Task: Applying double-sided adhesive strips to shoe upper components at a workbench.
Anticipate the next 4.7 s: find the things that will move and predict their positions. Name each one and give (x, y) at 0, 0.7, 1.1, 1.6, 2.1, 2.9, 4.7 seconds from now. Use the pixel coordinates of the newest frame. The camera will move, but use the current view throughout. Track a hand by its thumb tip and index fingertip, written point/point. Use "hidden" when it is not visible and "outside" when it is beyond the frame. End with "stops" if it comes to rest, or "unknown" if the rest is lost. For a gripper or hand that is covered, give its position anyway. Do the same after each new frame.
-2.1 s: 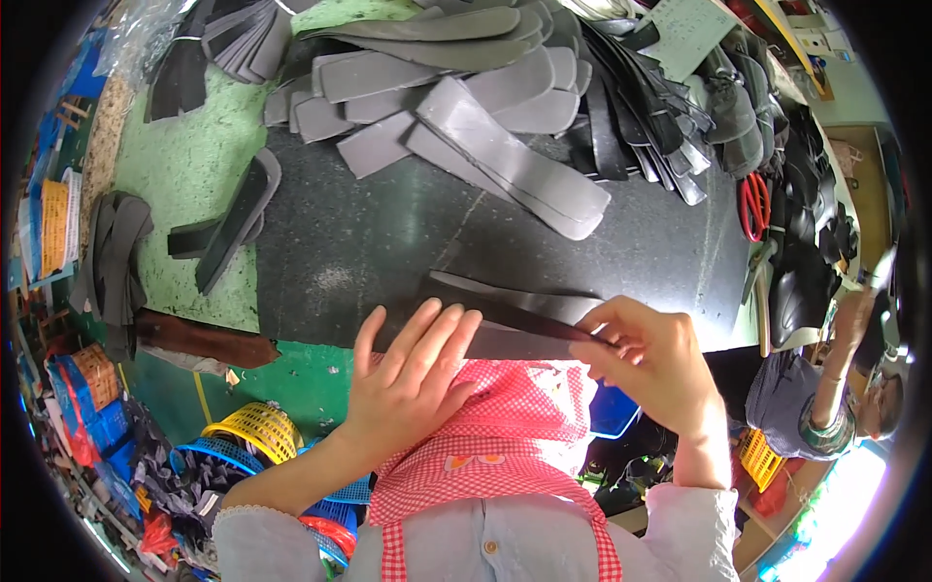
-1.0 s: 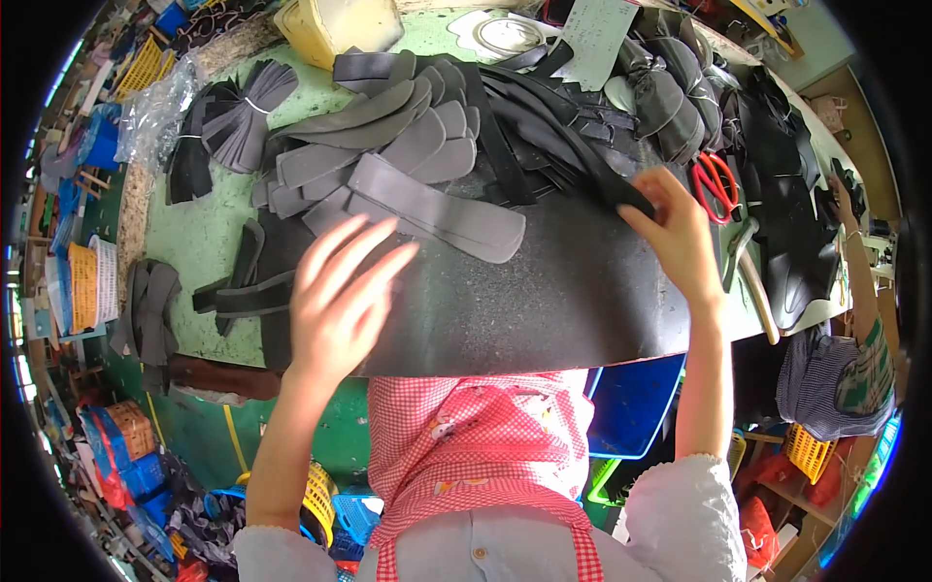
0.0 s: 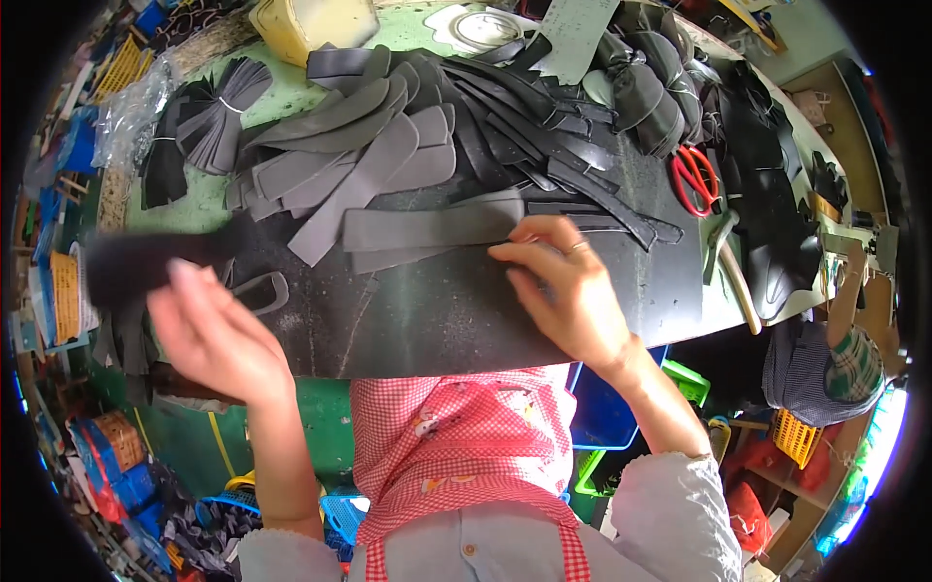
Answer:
gray shoe upper piece: (163, 259) (399, 341) (386, 348) (392, 348) (418, 337) (228, 277) (228, 277)
black strip: hidden (426, 353) (406, 347) (409, 351) (422, 339) (222, 278) (222, 278)
gray shoe upper piece: (434, 224) (434, 224) (434, 224) (434, 224) (434, 224) (443, 223) (399, 330)
black strip: hidden hidden hidden hidden hidden (583, 188) (414, 333)
left hand: (201, 274)/(207, 266) (419, 411)/(411, 370) (403, 420)/(410, 388) (392, 406)/(387, 366) (390, 403)/(379, 356) (437, 251)/(443, 218) (405, 395)/(390, 350)
right hand: (521, 275)/(508, 252) (406, 362)/(414, 343) (382, 346)/(391, 339) (379, 361)/(399, 343) (488, 327)/(515, 332) (637, 204)/(638, 191) (422, 338)/(425, 310)

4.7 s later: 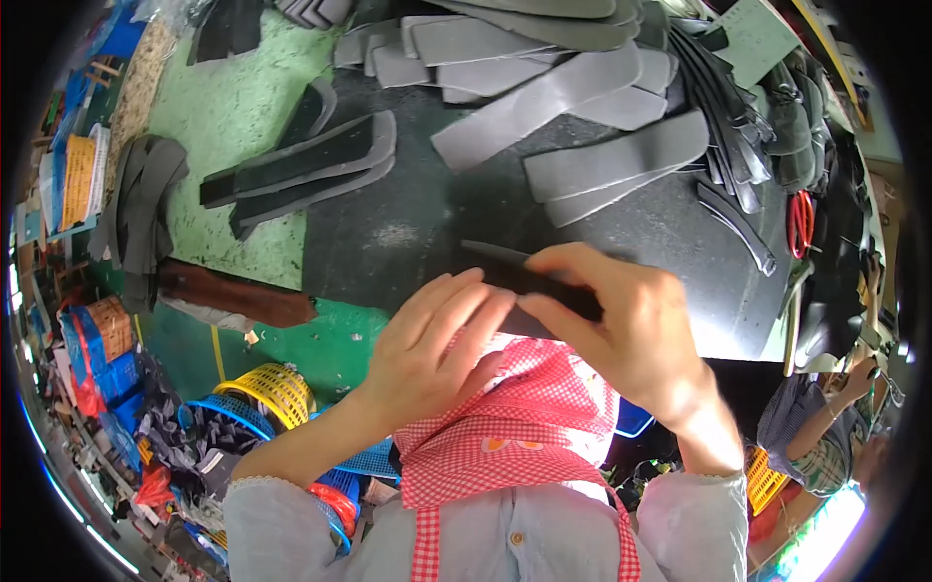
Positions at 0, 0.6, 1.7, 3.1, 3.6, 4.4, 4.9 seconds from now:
gray shoe upper piece: (536, 279) (557, 280) (307, 111) stops
black strip: (533, 282) (550, 279) (302, 109) stops
gray shoe upper piece: (617, 156) (617, 156) (628, 153) (542, 284) (542, 278) (538, 307) (322, 173)
black strip: hidden hidden (633, 237) (538, 282) (539, 279) (537, 308) (315, 172)
left hand: (499, 350)/(510, 298) (573, 360)/(593, 280) (612, 176)/(629, 150) (515, 364)/(543, 326) (501, 362)/(522, 303) (543, 350)/(575, 316) (584, 250)/(615, 170)
right hand: (556, 295)/(569, 264) (624, 289)/(652, 293) (656, 252)/(666, 242) (551, 290)/(560, 277) (548, 286)/(561, 274) (637, 273)/(656, 262) (727, 229)/(751, 212)

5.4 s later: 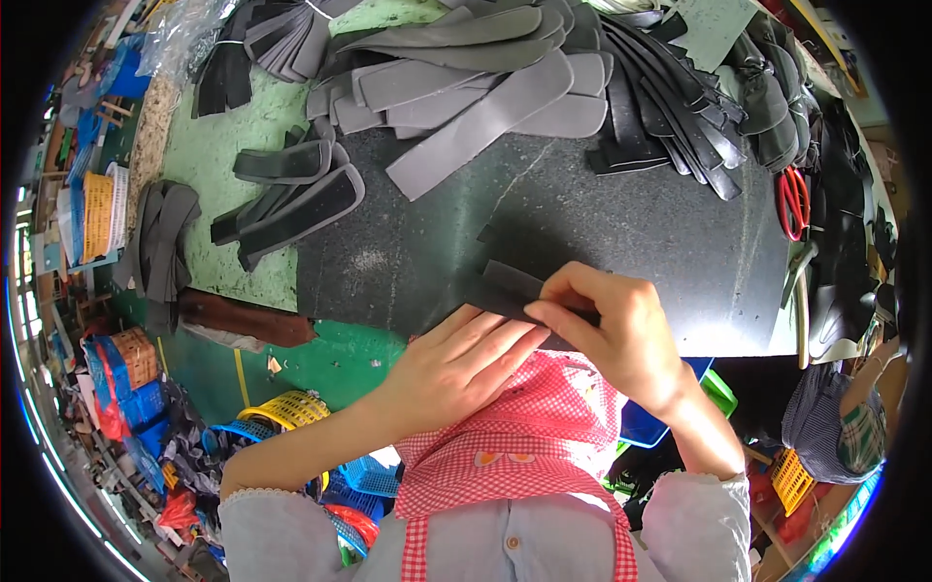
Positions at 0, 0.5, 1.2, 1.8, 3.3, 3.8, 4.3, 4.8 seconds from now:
gray shoe upper piece: (546, 295) (545, 306) (565, 310) hidden (316, 224) stops
black strip: (536, 306) (543, 299) (562, 311) hidden (310, 224) stops
gray shoe upper piece: (481, 124) (481, 124) (481, 124) (481, 124) (532, 248) (533, 249) (548, 257) (455, 327)
black strip: hidden hidden hidden (654, 122) (527, 253) (536, 254) (540, 259) (455, 322)
left hand: (508, 371)/(534, 330) (487, 374)/(513, 347) (503, 367)/(508, 309) (346, 237)/(365, 187) (508, 349)/(521, 290) (513, 344)/(505, 259) (504, 335)/(522, 270) (477, 359)/(500, 341)
right hand: (536, 317)/(551, 304) (544, 308)/(559, 303) (623, 327)/(649, 338) (682, 185)/(673, 161) (533, 260)/(545, 251) (551, 263)/(569, 258) (614, 277)/(626, 284) (633, 264)/(649, 262)

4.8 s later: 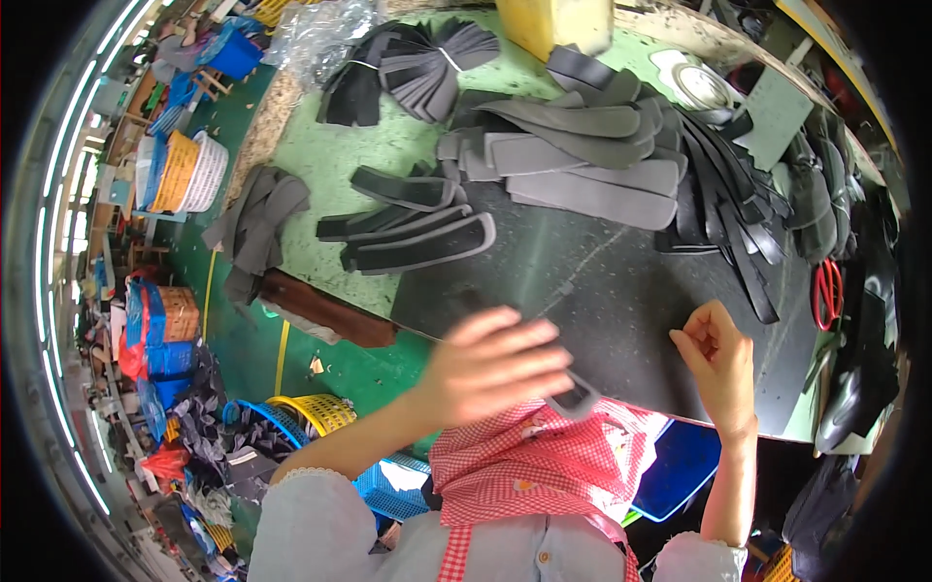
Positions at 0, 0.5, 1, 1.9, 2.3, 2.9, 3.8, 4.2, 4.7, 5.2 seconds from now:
gray shoe upper piece: (403, 188) (403, 188) (395, 186) (404, 210) (413, 214) hidden hidden hidden hidden hidden
black strip: (399, 186) (399, 186) (392, 185) (401, 209) (411, 213) hidden hidden hidden hidden hidden
gray shoe upper piece: (527, 356) (425, 259) (412, 327) (401, 312) (397, 322) hidden hidden hidden hidden hidden
black strip: (524, 355) (422, 260) hidden hidden hidden hidden hidden hidden hidden hidden
gray piece with black strip: hidden hidden hidden (409, 186) (409, 186) (389, 212) hidden hidden hidden hidden
gray piece with black strip: hidden hidden (337, 227) (337, 227) (337, 227) (384, 226) hidden hidden hidden hidden
gray shoe upper piece: hidden hidden hidden hidden hidden hidden hidden (584, 232) (580, 225) (348, 164)
black strip: hidden hidden hidden hidden hidden hidden hidden (727, 194) (749, 221) (609, 284)
left hand: (535, 390)/(558, 378) (425, 275)/(414, 231) (415, 345)/(409, 319) (402, 313)/(396, 304) (397, 345)/(408, 320) (380, 257)/(371, 218) (542, 229)/(553, 168) (566, 287)/(585, 225) (564, 252)/(575, 234) (358, 224)/(350, 219)
right hand: (678, 334)/(692, 334) (483, 257)/(499, 201) (447, 199)/(449, 167) (448, 297)/(429, 273) (449, 233)/(447, 211) (475, 236)/(453, 210) (640, 184)/(614, 134) (732, 248)/(749, 229) (759, 256)/(761, 249) (606, 284)/(607, 272)

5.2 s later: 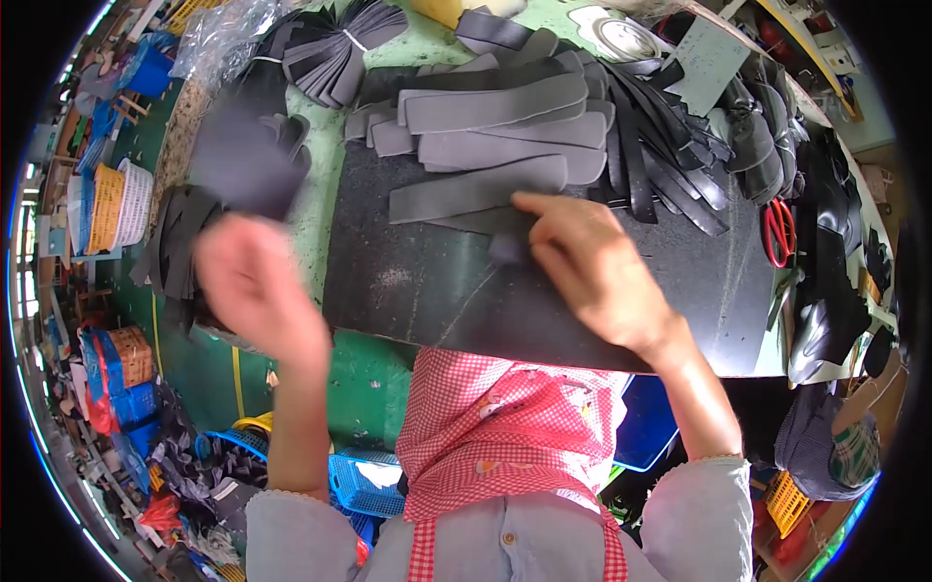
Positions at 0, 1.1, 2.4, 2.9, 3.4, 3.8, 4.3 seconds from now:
gray shoe upper piece: (250, 167) (474, 295) (310, 235) stops
black strip: (546, 250) (469, 298) (305, 237) stops
gray shoe upper piece: (478, 189) (478, 189) (512, 177) (359, 234) (500, 285) (506, 278) (532, 295)
black strip: hidden hidden (652, 203) (580, 249) (508, 296) (511, 287) (529, 299)
left hand: (267, 231)/(258, 227) (473, 386)/(475, 329) (492, 214)/(500, 188) (401, 250)/(397, 243) (478, 377)/(480, 319) (486, 372)/(485, 303) (483, 359)/(486, 295)
right hand: (544, 251)/(543, 238) (488, 315)/(501, 298) (646, 239)/(665, 217) (581, 269)/(591, 250) (497, 306)/(512, 292) (495, 290)/(512, 282) (592, 320)/(609, 331)

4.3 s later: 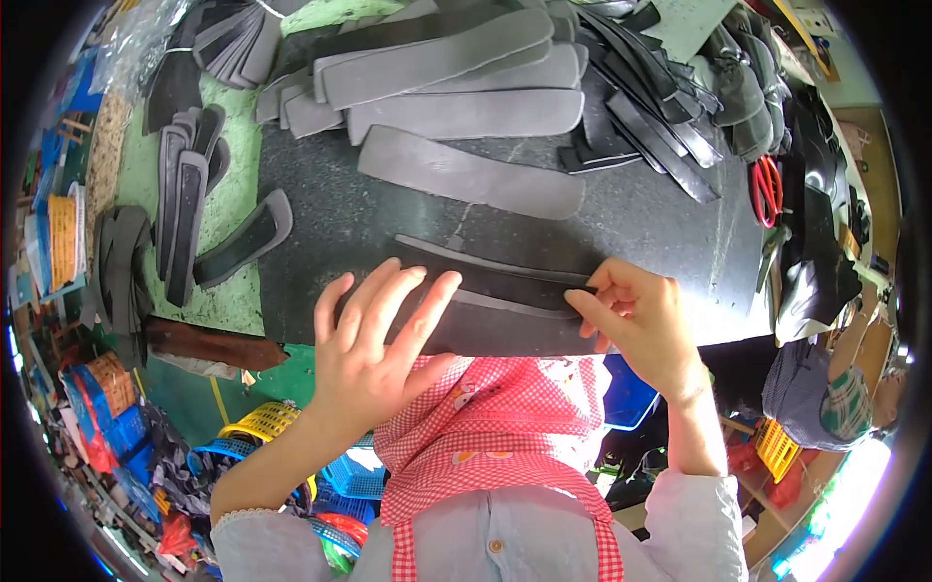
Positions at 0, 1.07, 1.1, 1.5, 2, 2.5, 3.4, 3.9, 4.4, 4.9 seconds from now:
gray shoe upper piece: (498, 276) (249, 198) stops
black strip: (495, 279) (243, 199) stops
gray shoe upper piece: (472, 172) (499, 289) (497, 290) (493, 286) (519, 288) (454, 342) (270, 226) stops
black strip: hidden (508, 303) (495, 304) (489, 287) (516, 291) (449, 344) (263, 228) stops
gray shoe upper piece: hidden hidden hidden hidden hidden hidden (492, 280) (515, 272) (517, 272) (524, 282)
black strip: hidden hidden hidden hidden hidden hidden (683, 150) (521, 281) stops
gray shoe upper piece: hidden hidden hidden hidden hidden hidden (544, 294) (546, 253) stops
left hand: (450, 353)/(444, 283) (493, 382)/(503, 328) (492, 381)/(501, 330) (470, 386)/(486, 339) (473, 360)/(468, 301) (447, 359)/(472, 340) (463, 358)/(469, 291) (489, 364)/(506, 315) (487, 365)/(493, 299) (486, 355)/(486, 292)
right hand: (569, 299)/(589, 309) (553, 295)/(554, 287) (512, 314)/(521, 302) (494, 292)/(508, 283) (601, 289)/(610, 291) (636, 140)/(648, 117) (711, 229)/(712, 209) (531, 299)/(541, 279) (523, 288)/(535, 269) (602, 300)/(625, 305)

